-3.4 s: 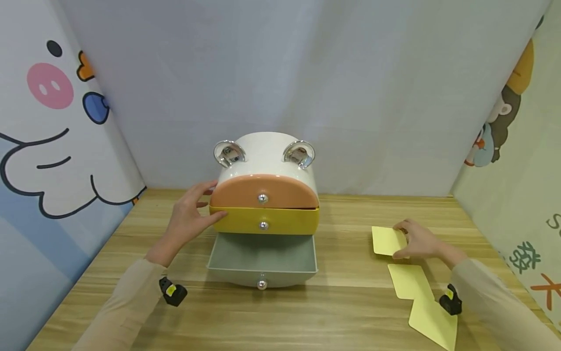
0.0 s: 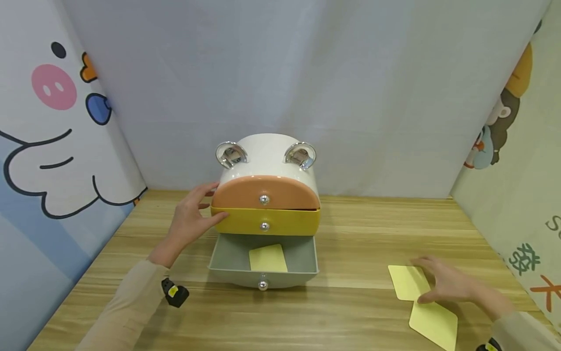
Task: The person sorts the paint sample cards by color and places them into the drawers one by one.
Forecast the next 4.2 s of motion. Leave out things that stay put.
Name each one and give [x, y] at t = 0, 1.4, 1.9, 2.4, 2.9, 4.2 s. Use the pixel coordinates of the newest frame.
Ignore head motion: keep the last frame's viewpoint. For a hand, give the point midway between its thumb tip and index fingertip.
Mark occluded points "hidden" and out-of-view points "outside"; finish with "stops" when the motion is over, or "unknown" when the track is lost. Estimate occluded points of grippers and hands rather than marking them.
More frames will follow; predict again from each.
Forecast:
yellow paint sample card: [408, 282] [408, 276] [405, 261] [380, 244] [334, 241] [282, 258]
right hand: [400, 273] [391, 258] [397, 240] [377, 223] [334, 219] [287, 236]

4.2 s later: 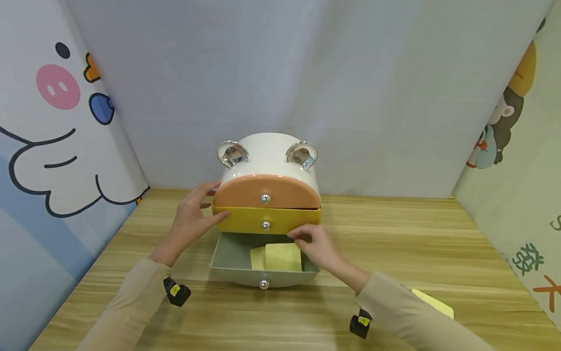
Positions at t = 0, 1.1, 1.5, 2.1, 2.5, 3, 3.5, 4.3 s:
yellow paint sample card: [283, 257] [269, 259] stops
yellow paint sample card: [436, 305] [436, 305] [429, 314] [424, 319] [424, 322] [414, 313] [378, 264] [311, 241]
right hand: [288, 235] [387, 269] [416, 301] [413, 313] [409, 301] [408, 289] [377, 246] [319, 224]

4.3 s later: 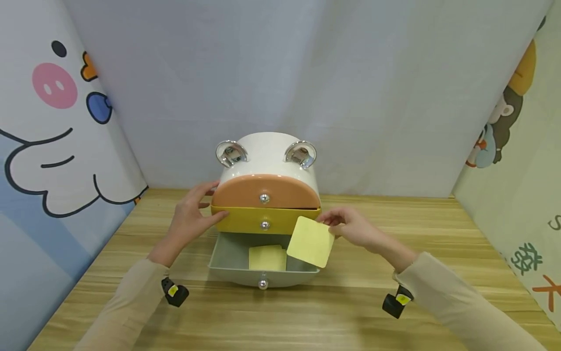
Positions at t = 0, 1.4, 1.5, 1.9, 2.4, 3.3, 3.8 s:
yellow paint sample card: [310, 242] [273, 255] stops
gray-green drawer: [264, 267] [264, 267] [264, 267] [264, 267] [264, 267] [263, 265] [266, 252]
right hand: [318, 224] [301, 234] [303, 234] [300, 242] [272, 288] [263, 275] [266, 257]

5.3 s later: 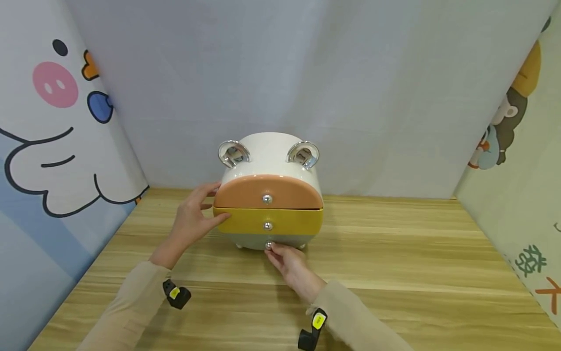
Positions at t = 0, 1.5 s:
right hand: [268, 240] [265, 221]

